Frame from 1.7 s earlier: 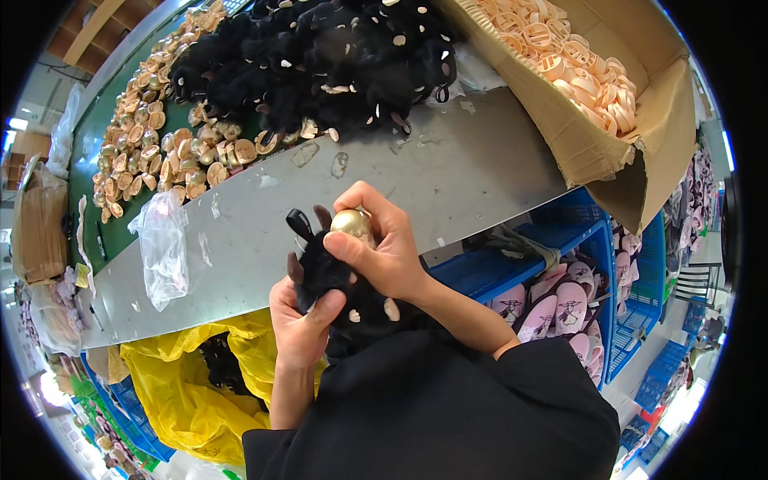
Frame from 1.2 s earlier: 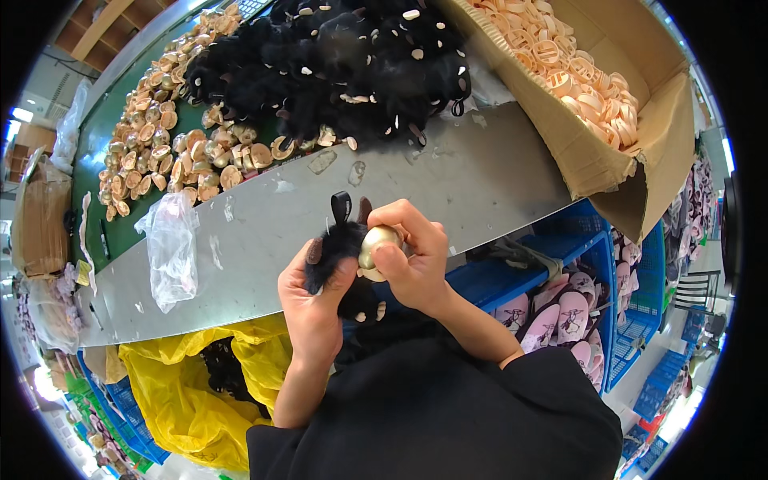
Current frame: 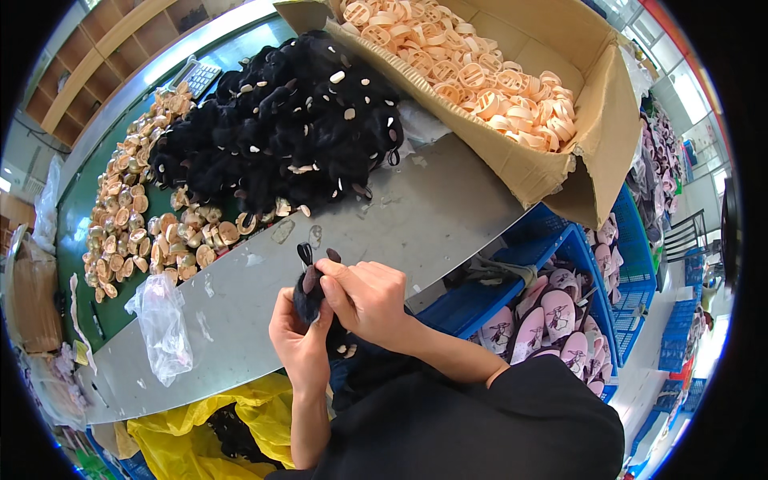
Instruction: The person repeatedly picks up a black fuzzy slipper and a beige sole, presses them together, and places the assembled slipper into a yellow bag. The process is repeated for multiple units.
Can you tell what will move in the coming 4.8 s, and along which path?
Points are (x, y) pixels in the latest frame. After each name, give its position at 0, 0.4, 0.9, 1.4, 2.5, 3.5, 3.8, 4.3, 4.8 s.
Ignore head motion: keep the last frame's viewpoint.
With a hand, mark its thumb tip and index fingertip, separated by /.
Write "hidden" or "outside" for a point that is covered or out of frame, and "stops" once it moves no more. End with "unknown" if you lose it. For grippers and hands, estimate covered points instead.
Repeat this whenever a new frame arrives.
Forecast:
black fuzzy plush piece: (314, 300) (322, 322) (326, 354) (346, 379) (357, 366) (332, 336) (322, 325) (294, 331) (285, 334)
gold domed plastic piece: (346, 320) (348, 330) (341, 369) hidden hidden hidden hidden hidden hidden
left hand: (328, 300)/(314, 298) (333, 336)/(314, 326) (329, 364)/(319, 348) (361, 396)/(332, 367) (361, 376)/(341, 358) (331, 366)/(297, 300) (335, 346)/(292, 303) (300, 341)/(279, 327) (296, 351)/(268, 336)
right hand: (325, 278)/(323, 264) (359, 326)/(330, 299) (352, 385)/(347, 356) (355, 386)/(362, 372) (362, 383)/(383, 361) (354, 347)/(348, 341) (401, 282)/(387, 280) (444, 54)/(448, 41) (412, 66)/(413, 48)

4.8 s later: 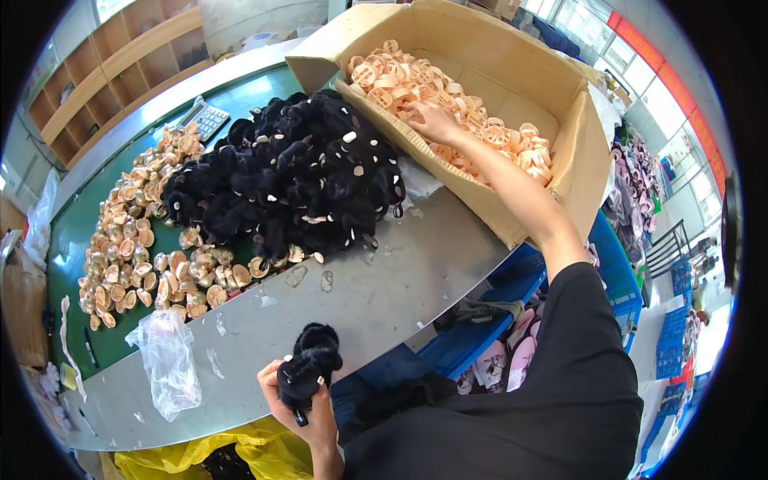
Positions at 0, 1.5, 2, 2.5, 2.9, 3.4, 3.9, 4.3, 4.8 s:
black fuzzy plush piece: (307, 366) (321, 394) (323, 401) (293, 373) (289, 361) (332, 359) (337, 376) (274, 434) hidden
beige slotted plastic cap: hidden (330, 373) (316, 378) (305, 380) (307, 361) hidden hidden hidden hidden
left hand: (319, 381)/(290, 369) (346, 378)/(327, 360) (345, 381)/(305, 377) (290, 371)/(287, 372) (290, 376)/(284, 363) (346, 371)/(338, 379) (348, 387)/(313, 375) (266, 435)/(245, 430) (229, 479)/(210, 477)
right hand: (408, 124)/(408, 107) (351, 380)/(317, 367) (305, 377)/(318, 376) (301, 390)/(307, 361) (302, 369)/(320, 360) (345, 343)/(339, 339) (334, 345)/(331, 345) (325, 430)/(318, 433) (195, 292)/(193, 279)

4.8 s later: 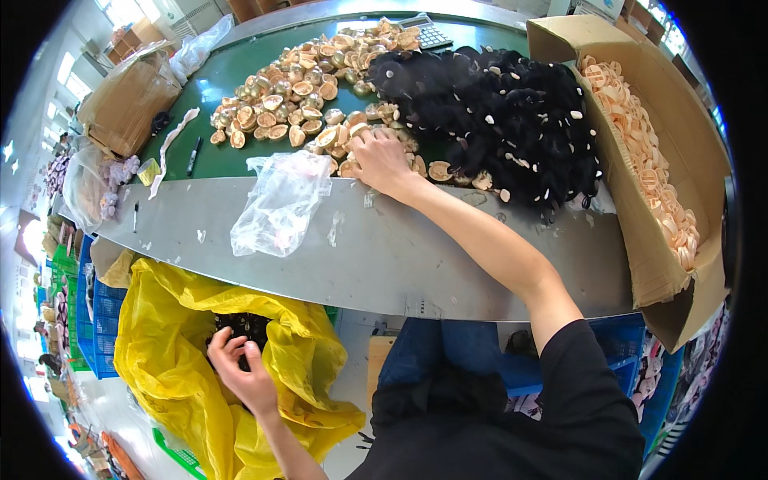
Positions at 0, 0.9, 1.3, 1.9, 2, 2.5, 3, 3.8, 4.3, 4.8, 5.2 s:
black fuzzy plush piece: hidden (415, 119) (466, 196) (428, 309) (410, 310) (444, 325) (436, 326) (432, 334) (434, 334) (409, 311) (407, 319)
gold domed plastic piece: hidden (549, 314) (528, 312) (474, 305) (465, 313) hidden hidden hidden hidden (487, 311) (465, 317)
left hand: (247, 346)/(229, 332) (414, 124)/(420, 108) (463, 176)/(449, 173) (433, 324)/(418, 287) (411, 317)/(392, 284) (447, 337)/(436, 302) (407, 326)/(416, 303) (404, 328)/(414, 318) (454, 356)/(443, 327) (423, 305)/(415, 286) (419, 313)/(407, 282)
right hand: (353, 161)/(360, 148) (548, 305)/(553, 305) (553, 286)/(551, 277) (446, 297)/(445, 295) (439, 309)/(437, 308) (451, 307)/(449, 305) (454, 299)/(450, 307) (439, 300)/(445, 314) (435, 299)/(437, 316) (462, 308)/(465, 295) (450, 317)/(449, 297)

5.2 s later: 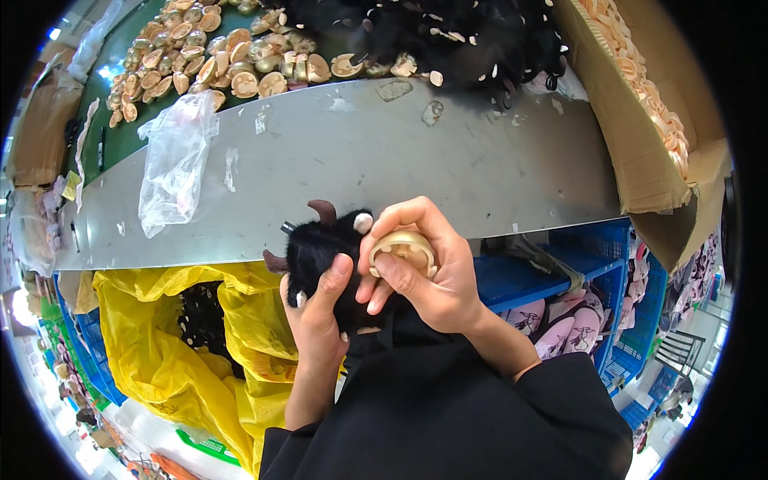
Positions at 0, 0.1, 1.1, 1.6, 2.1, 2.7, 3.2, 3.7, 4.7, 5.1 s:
black fuzzy plush piece: (330, 264) (330, 265) (246, 286) (223, 303) (236, 288) (252, 304) (256, 296) (251, 288) (264, 280) (268, 285)
gold domed plastic piece: (402, 254) (397, 252) (270, 274) (232, 306) (248, 286) (258, 271) (254, 240) (276, 266) (289, 265) (296, 262)
left hand: (341, 255)/(324, 214) (336, 261)/(323, 222) (262, 285)/(247, 267) (240, 293)/(230, 279) (251, 286)/(255, 272) (251, 302)/(255, 282) (272, 319)/(263, 283) (254, 288)/(250, 268) (268, 282)/(270, 265) (273, 283)/(267, 281)
right hand: (378, 259)/(374, 229) (374, 262)/(365, 233) (255, 282)/(252, 255) (231, 326)/(219, 279) (244, 321)/(238, 259) (241, 298)/(242, 260) (230, 260)/(243, 242) (262, 278)/(263, 242) (271, 285)/(281, 240) (271, 281)/(286, 238)

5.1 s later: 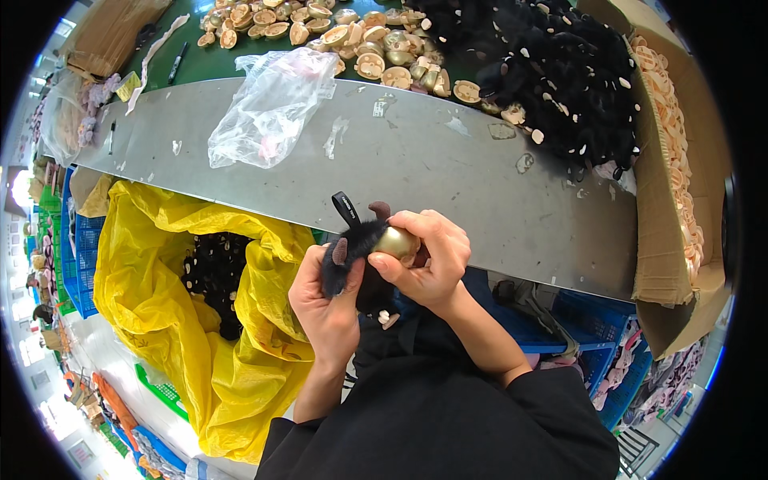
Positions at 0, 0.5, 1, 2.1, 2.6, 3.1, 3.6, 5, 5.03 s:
black fuzzy plush piece: (355, 259) (346, 262) (368, 275) (388, 303) (378, 317) (357, 296) (374, 264) (396, 233) (396, 236)
gold domed plastic piece: (395, 247) (373, 255) (395, 288) hidden hidden hidden hidden hidden hidden
left hand: (360, 259)/(351, 255) (361, 263)/(343, 245) (370, 272)/(365, 260) (377, 317)/(382, 279) (378, 315)/(353, 310) (377, 300)/(349, 292) (372, 279)/(370, 223) (408, 249)/(388, 218) (402, 251)/(382, 222)
right hand: (363, 256)/(392, 223) (377, 254)/(378, 207) (421, 287)/(369, 247) (377, 327)/(410, 304) (382, 317)/(397, 308) (368, 325)/(388, 294) (397, 287)/(387, 290) (639, 120)/(647, 114) (632, 119)/(643, 110)

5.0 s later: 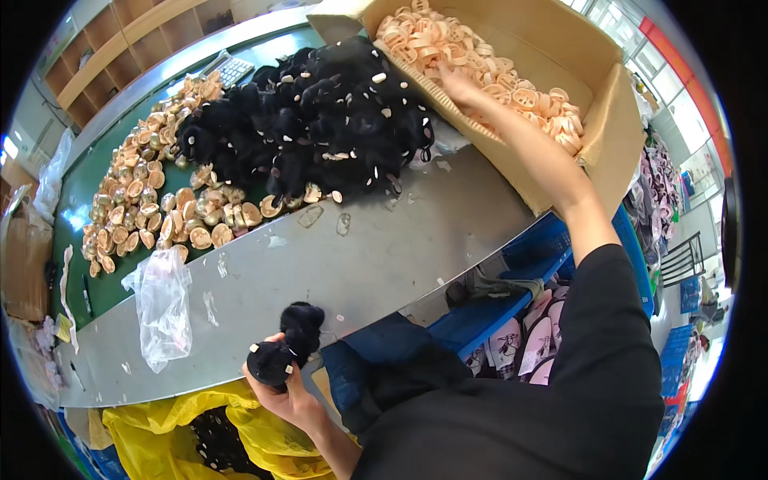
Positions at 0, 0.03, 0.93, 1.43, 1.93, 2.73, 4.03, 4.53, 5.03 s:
black fuzzy plush piece: (281, 350) (283, 352) (289, 368) (291, 362) (304, 382) (309, 380) (281, 367) (331, 408) (289, 365)
beige slotted plastic cap: hidden hidden (293, 354) (316, 351) (315, 374) (323, 369) (292, 366) (314, 380) (304, 360)
left hand: (297, 355)/(268, 344) (295, 358)/(268, 349) (312, 357)/(298, 356) (313, 359)/(292, 349) (322, 373)/(296, 361) (330, 369)/(297, 365) (280, 363)/(264, 346) (308, 372)/(314, 358) (271, 371)/(272, 339)
right hand: (439, 81)/(445, 66) (433, 86)/(439, 68) (290, 366)/(264, 340) (308, 375)/(290, 331) (302, 392)/(280, 358) (299, 334)/(317, 357) (305, 393)/(280, 345) (331, 400)/(292, 369) (306, 366)/(293, 342)

